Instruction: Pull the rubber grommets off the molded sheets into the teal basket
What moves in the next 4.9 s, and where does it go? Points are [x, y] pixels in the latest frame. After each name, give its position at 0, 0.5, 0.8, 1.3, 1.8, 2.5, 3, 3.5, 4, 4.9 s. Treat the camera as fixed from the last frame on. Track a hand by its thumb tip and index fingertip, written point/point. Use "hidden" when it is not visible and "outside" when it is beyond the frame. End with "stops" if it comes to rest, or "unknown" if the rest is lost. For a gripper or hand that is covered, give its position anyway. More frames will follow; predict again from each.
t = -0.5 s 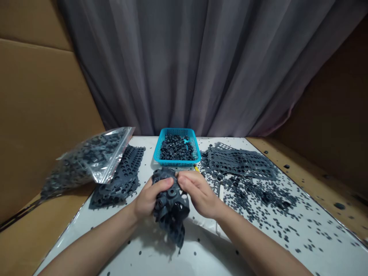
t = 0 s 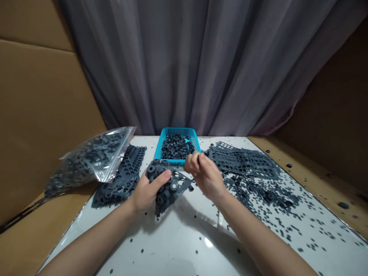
dark molded rubber grommet sheet: [168, 186] [168, 183] [168, 183] [167, 184] [169, 188] [160, 186] [168, 182] [165, 181] [167, 181] [162, 196]
left hand: [171, 169]/[169, 176] [171, 169]/[174, 170] [172, 169]/[174, 170] [173, 170]/[174, 172] [182, 184]/[183, 180] [164, 170]/[163, 180] [184, 191]/[186, 183] [169, 167]/[168, 176] [174, 172]/[176, 166] [177, 185]/[177, 183]
right hand: [200, 152]/[199, 171] [206, 151]/[198, 170] [203, 150]/[197, 170] [192, 169]/[193, 169] [178, 186]/[193, 191] [198, 157]/[202, 174] [175, 184]/[186, 187] [199, 155]/[204, 169] [180, 149]/[179, 143] [168, 179]/[182, 187]

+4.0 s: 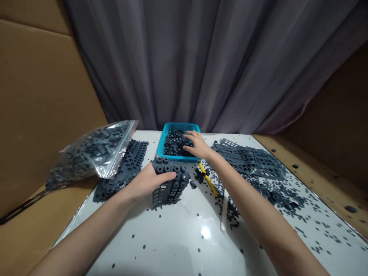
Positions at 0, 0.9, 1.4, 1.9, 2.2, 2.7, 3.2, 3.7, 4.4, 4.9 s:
dark molded rubber grommet sheet: [171, 180] [166, 195] [166, 187] [169, 183] [166, 182] [164, 180] [175, 175] [169, 178] [164, 181] [165, 182]
left hand: [179, 171]/[180, 164] [182, 186]/[181, 182] [176, 171]/[175, 176] [173, 167]/[173, 171] [181, 181]/[177, 177] [172, 168]/[173, 169] [179, 174]/[179, 168] [181, 176]/[184, 166] [169, 168]/[171, 173] [180, 178]/[180, 175]
right hand: [184, 147]/[182, 140] [173, 179]/[187, 187] [180, 164]/[184, 174] [182, 164]/[185, 172] [176, 176]/[184, 182] [190, 152]/[197, 165] [190, 150]/[190, 146] [176, 184]/[185, 180] [195, 147]/[199, 160] [175, 176]/[182, 178]

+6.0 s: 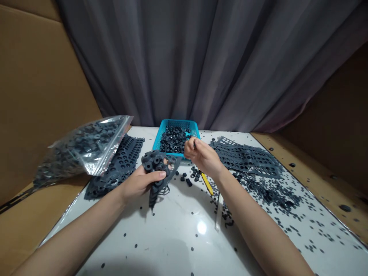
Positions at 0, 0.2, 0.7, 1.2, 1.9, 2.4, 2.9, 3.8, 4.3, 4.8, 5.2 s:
dark molded rubber grommet sheet: [160, 171] [162, 179] [169, 181] [162, 181] [162, 179] [159, 173] [162, 174] [157, 176] [162, 174] [166, 182] [161, 178]
left hand: [166, 174]/[165, 167] [168, 171]/[168, 169] [175, 175]/[175, 171] [174, 171]/[175, 170] [174, 178]/[176, 175] [165, 160]/[166, 164] [174, 168]/[176, 163] [169, 169]/[170, 168] [170, 170]/[171, 167] [173, 168]/[175, 165] [172, 168]/[176, 167]
right hand: [194, 140]/[194, 152] [194, 138]/[192, 150] [186, 146]/[187, 146] [170, 183]/[179, 180] [171, 177]/[183, 184] [194, 140]/[198, 153] [183, 152]/[183, 149] [175, 164]/[182, 172] [189, 146]/[190, 148] [184, 148]/[181, 143] [171, 175]/[177, 171]

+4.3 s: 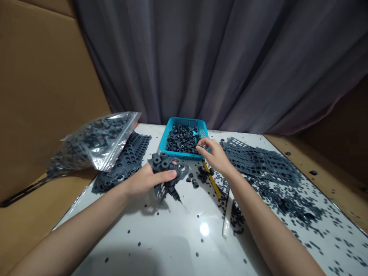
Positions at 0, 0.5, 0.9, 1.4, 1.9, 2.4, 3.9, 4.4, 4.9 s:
dark molded rubber grommet sheet: [168, 174] [173, 182] [168, 177] [167, 184] [169, 183] [164, 174] [170, 180] [168, 181] [166, 178]
left hand: [178, 170]/[179, 167] [181, 168]/[183, 164] [180, 168]/[184, 167] [180, 170]/[185, 175] [179, 163]/[181, 172] [181, 168]/[183, 174] [179, 168]/[176, 171] [179, 168]/[181, 170] [177, 158]/[174, 166]
right hand: [197, 146]/[198, 148] [192, 147]/[189, 142] [179, 175]/[185, 171] [175, 177]/[188, 187] [175, 180]/[188, 183] [178, 175]/[187, 183] [182, 168]/[180, 161] [177, 176]/[186, 178] [177, 162]/[182, 171]

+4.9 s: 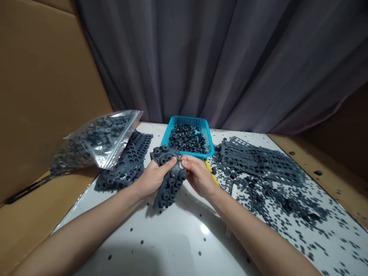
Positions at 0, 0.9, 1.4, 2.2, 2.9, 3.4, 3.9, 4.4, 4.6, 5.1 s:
dark molded rubber grommet sheet: [169, 176] [172, 191] [166, 186] [172, 171] [175, 170] [170, 177] [171, 175] [167, 180] [167, 180] [171, 172]
left hand: [180, 157]/[176, 164] [184, 162]/[176, 175] [168, 150]/[167, 163] [175, 157]/[167, 169] [184, 165]/[179, 168] [173, 171]/[173, 170] [185, 172]/[184, 173] [183, 176]/[185, 179] [183, 175]/[184, 178] [180, 159]/[177, 161]
right hand: [180, 160]/[185, 170] [178, 170]/[191, 178] [205, 139]/[207, 155] [196, 148]/[195, 142] [185, 164]/[190, 165] [180, 175]/[184, 169] [182, 171]/[188, 175] [181, 177]/[190, 181] [179, 173]/[191, 182] [201, 143]/[202, 145]

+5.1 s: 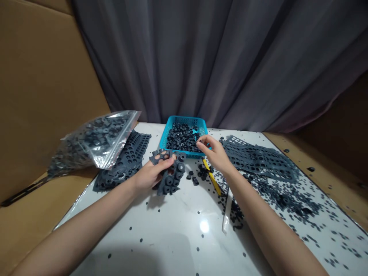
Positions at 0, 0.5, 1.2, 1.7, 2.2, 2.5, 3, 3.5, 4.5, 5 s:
dark molded rubber grommet sheet: [169, 171] [174, 175] [170, 169] [171, 174] [165, 169] [173, 172] [175, 171] [171, 168] [168, 177] [161, 165]
left hand: [177, 158]/[175, 160] [179, 159]/[178, 162] [180, 164]/[181, 165] [182, 166]/[176, 177] [175, 161]/[174, 166] [174, 174]/[180, 169] [179, 171]/[180, 167] [179, 159]/[172, 167] [180, 171]/[177, 179] [169, 151]/[166, 163]
right hand: [198, 142]/[199, 145] [197, 144]/[197, 148] [180, 168]/[189, 167] [182, 162]/[190, 171] [205, 137]/[207, 145] [200, 145]/[202, 146] [197, 145]/[200, 147] [201, 147]/[200, 152] [178, 178]/[190, 182] [211, 133]/[214, 147]

